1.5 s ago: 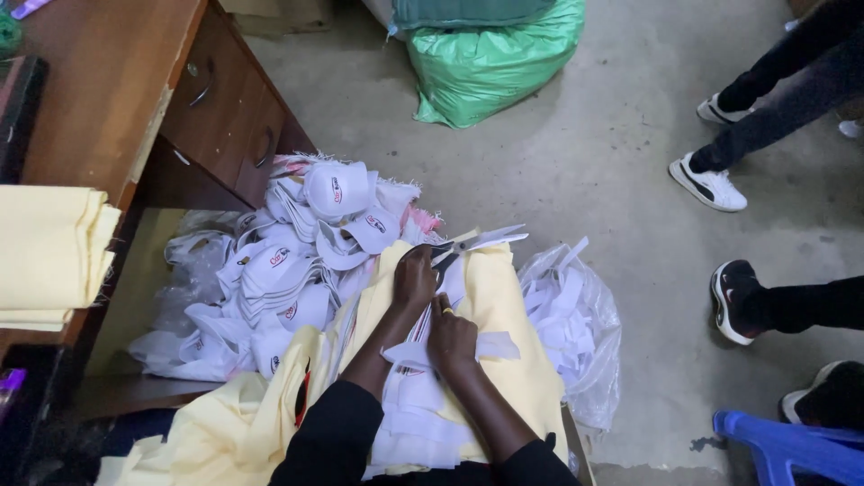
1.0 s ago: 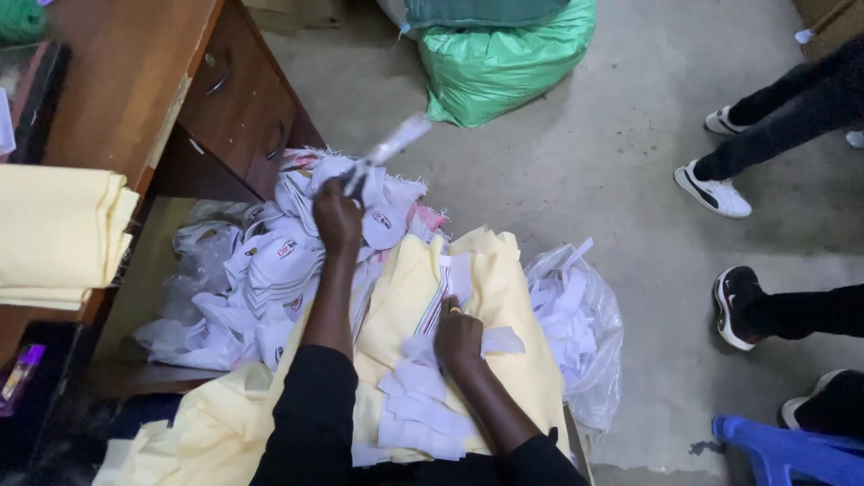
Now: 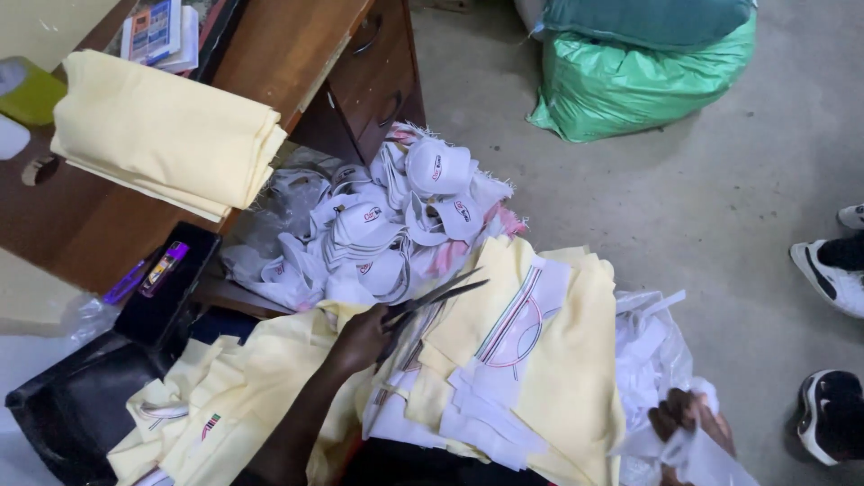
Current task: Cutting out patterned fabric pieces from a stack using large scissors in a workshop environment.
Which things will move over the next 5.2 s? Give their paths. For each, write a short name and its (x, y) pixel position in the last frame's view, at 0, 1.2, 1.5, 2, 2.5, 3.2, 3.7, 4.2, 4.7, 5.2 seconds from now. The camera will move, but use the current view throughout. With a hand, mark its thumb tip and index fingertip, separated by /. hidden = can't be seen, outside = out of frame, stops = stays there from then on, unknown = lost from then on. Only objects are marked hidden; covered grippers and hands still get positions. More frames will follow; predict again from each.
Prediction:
large black-handled scissors: (413, 305) (411, 384) (471, 396) (473, 311) (377, 328) (378, 298) (436, 319) (447, 314) (538, 219) (541, 214)
yellow embroidered fabric piece: (337, 344) (417, 314) (436, 319) (458, 334) (321, 392) (287, 351) stops
long white backing strip: (689, 439) (713, 448) outside outside (691, 460) (638, 422) (623, 368) hidden hidden hidden
left hand: (394, 332)/(391, 323) (389, 429)/(394, 418) (436, 447)/(454, 450) (480, 356)/(470, 344) (347, 365)/(349, 356) (373, 337)/(364, 328) (425, 366)/(415, 354) (450, 352)/(446, 354) (526, 252)/(519, 250) (537, 254)/(534, 243)
right hand: (698, 401)/(688, 416) (709, 383)/(705, 399) (740, 397)/(735, 413) (732, 412)/(728, 427) (695, 408)/(695, 422) (675, 417)/(673, 420) (622, 350)/(622, 346) (648, 373)/(659, 351) (547, 270)/(562, 256) (567, 267)/(561, 262)

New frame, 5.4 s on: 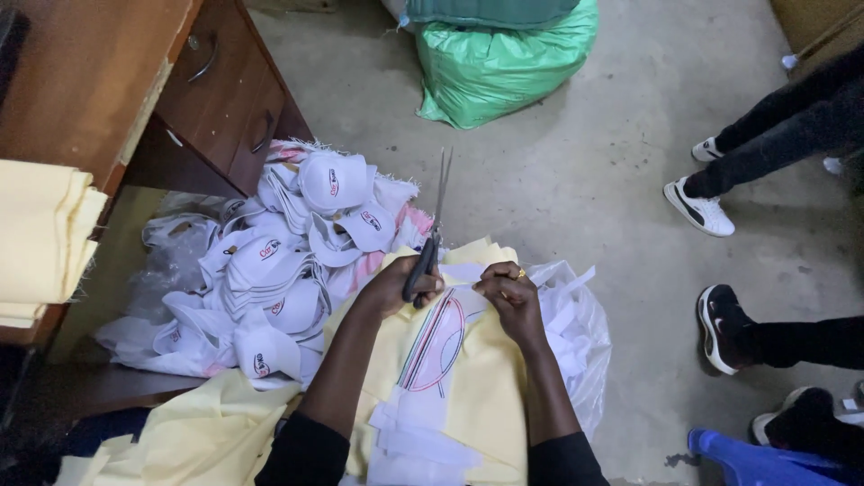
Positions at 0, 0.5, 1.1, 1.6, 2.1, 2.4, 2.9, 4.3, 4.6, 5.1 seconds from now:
large black-handled scissors: (435, 235) (465, 279) (443, 324) (408, 344) (382, 446) (387, 419) (393, 417) (431, 261) (430, 257) (443, 264)
yellow embroidered fabric piece: (448, 348) (468, 364) (457, 387) (438, 401) (447, 397) (439, 398) (425, 392) (447, 371) stops
narrow white backing scrap: hidden hidden (481, 348) (473, 374) (491, 345) (482, 350) (466, 369) (495, 309) (492, 318) (485, 329)
left hand: (442, 284)/(440, 277) (466, 333)/(458, 323) (445, 376)/(437, 353) (411, 395)/(395, 385) outside (364, 475)/(352, 471) (362, 453)/(354, 454) (454, 308)/(443, 291) (454, 303)/(442, 290) (467, 307)/(450, 294)
right hand: (478, 289)/(473, 290) (500, 327)/(508, 312) (464, 348)/(463, 361) (451, 380)/(453, 393) (471, 360)/(479, 346) (458, 372)/(472, 338) (435, 396)/(459, 344) (482, 309)/(495, 292) (460, 325)/(482, 293) (476, 319)/(472, 314)

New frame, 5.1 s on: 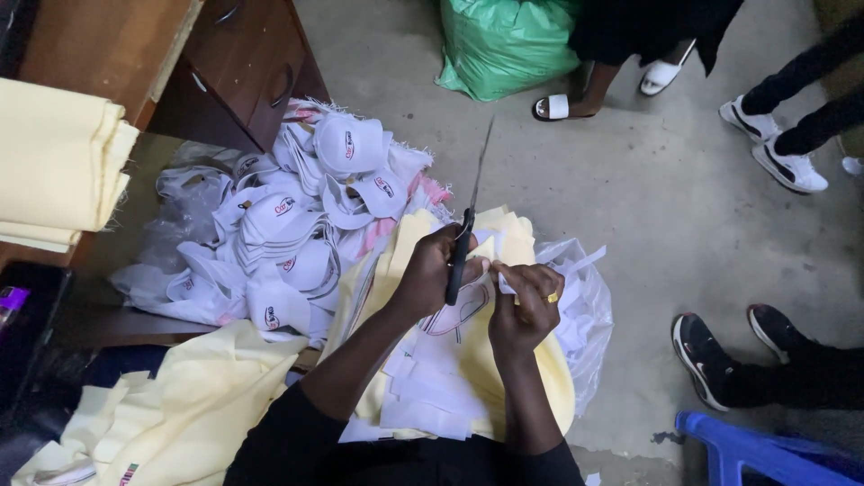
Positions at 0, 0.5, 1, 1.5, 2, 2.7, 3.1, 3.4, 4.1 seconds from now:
large black-handled scissors: (468, 219) (447, 217) (460, 236) (438, 231) (478, 248) (423, 279) (425, 353) (434, 352) (445, 334)
yellow embroidered fabric piece: (470, 324) (454, 328) (468, 339) (467, 327) (464, 331) (481, 327) (491, 318) (497, 305) (494, 316)
narrow white backing scrap: (508, 281) (516, 288) (509, 291) (525, 297) (517, 299) hidden hidden hidden hidden
left hand: (489, 261)/(474, 247) (467, 265)/(457, 248) (484, 294)/(469, 280) (476, 282)/(454, 266) (469, 303)/(457, 289) (421, 321)/(412, 305) (381, 381)/(370, 390) (389, 378)/(379, 382) (405, 368)/(399, 368)
right hand: (499, 271)/(496, 265) (512, 284)/(506, 282) (518, 273)/(517, 269) (545, 278)/(536, 269) (520, 285)/(512, 278) (540, 343)/(551, 344) (547, 348)/(556, 352) (551, 354)/(569, 355) (523, 336)/(548, 309)

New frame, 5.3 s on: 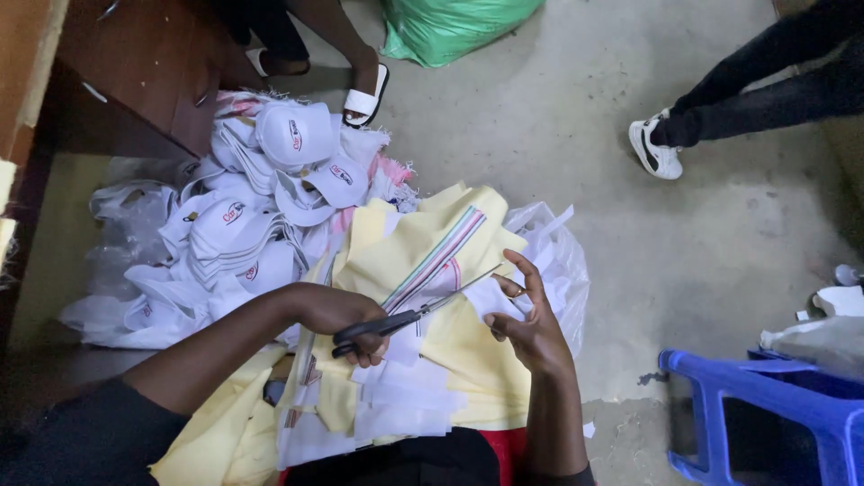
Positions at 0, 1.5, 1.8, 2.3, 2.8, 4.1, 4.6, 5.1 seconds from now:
large black-handled scissors: (423, 311) (416, 306) (415, 310) (396, 257) (393, 273) (383, 282) (378, 399) (373, 374)
yellow embroidered fabric piece: (439, 277) (442, 281) (444, 280) (454, 281) (453, 281) (450, 325) (463, 322) (460, 330)
small white backing scrap: (491, 300) (482, 291) (484, 291) (532, 273) hidden hidden hidden hidden
rectangular white backing scrap: hidden hidden hidden hidden hidden (428, 324) (438, 291) (424, 295)
left hand: (381, 361)/(379, 365) (375, 351)/(368, 350) (374, 354)/(361, 359) (390, 308)/(389, 295) (396, 314)/(383, 309) (411, 352)/(405, 336) (358, 463)/(352, 475) (364, 433)/(359, 427)
right hand: (487, 322)/(509, 257) (480, 309)/(487, 260) (483, 313)/(487, 264) (540, 289)/(529, 260) (459, 317)/(460, 320) (443, 322)/(432, 328) (448, 295)/(435, 298) (430, 308)/(413, 306)

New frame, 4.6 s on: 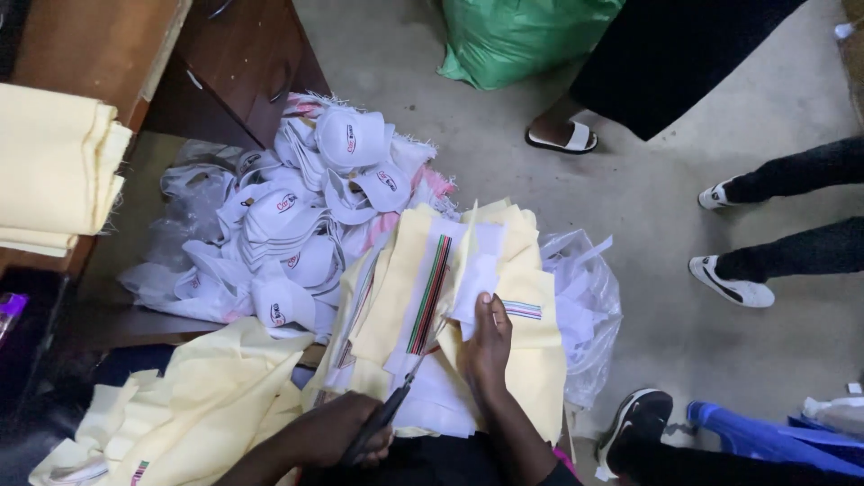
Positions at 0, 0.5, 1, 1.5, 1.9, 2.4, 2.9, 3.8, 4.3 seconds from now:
large black-handled scissors: (406, 382) (403, 359) (411, 340) (407, 331) (388, 240) (472, 297) (110, 463) (437, 244) (415, 243)
yellow embroidered fabric piece: (499, 317) (502, 318) (500, 312) (489, 304) (447, 307) (478, 338) (230, 401) (204, 394) (204, 394)
yellow embroidered fabric piece: (429, 290) (429, 290) (429, 290) (429, 290) (429, 290) (429, 290) (429, 290) (445, 308) (445, 309)
rectangular white backing scrap: (475, 288) (462, 288) (454, 313) (439, 324) (499, 298) (606, 342) hidden hidden hidden
left hand: (380, 439)/(374, 449) (388, 413)/(384, 407) (394, 392)/(385, 387) (402, 382)/(390, 375) (406, 295)/(380, 269) (462, 307)/(445, 296) (126, 441)/(120, 441) (422, 272)/(412, 268) (397, 270)/(383, 259)
right hand: (485, 293)/(471, 295) (467, 301)/(450, 298) (454, 320)/(453, 346) (443, 329)/(432, 333) (501, 306)/(485, 296) (601, 347)/(598, 335) (503, 307)/(503, 314) (476, 303)/(477, 305) (474, 310)/(477, 308)

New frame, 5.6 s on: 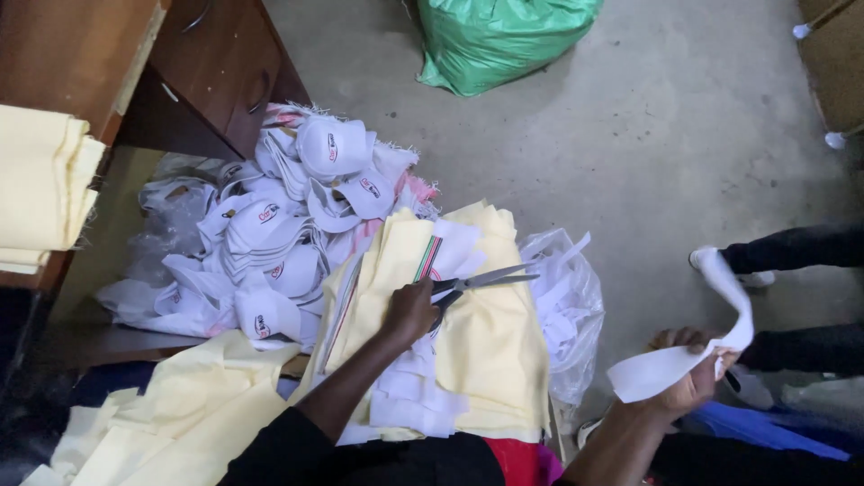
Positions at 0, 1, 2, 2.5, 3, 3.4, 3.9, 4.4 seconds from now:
large black-handled scissors: (462, 283) (472, 266) (333, 180) (344, 312) (377, 309) (367, 428) (373, 427) (370, 417)
yellow embroidered fabric piece: (452, 324) (479, 304) (412, 288) (448, 317) (454, 320) (463, 313) stops
long white backing strip: (695, 354) (557, 310) hidden hidden hidden hidden hidden hidden
left hand: (434, 307)/(429, 295) (480, 302)/(474, 299) (340, 227)/(327, 207) (369, 352)/(355, 350) (382, 355)/(370, 348) outside (379, 456)/(368, 455) (353, 479)/(343, 483)
right hand: (675, 349)/(692, 351) (550, 316)/(545, 312) (502, 325)/(488, 315) (474, 270)/(455, 242) (386, 365)/(396, 366) (427, 338)/(437, 361) (431, 338)/(433, 359) (437, 339)/(436, 355)

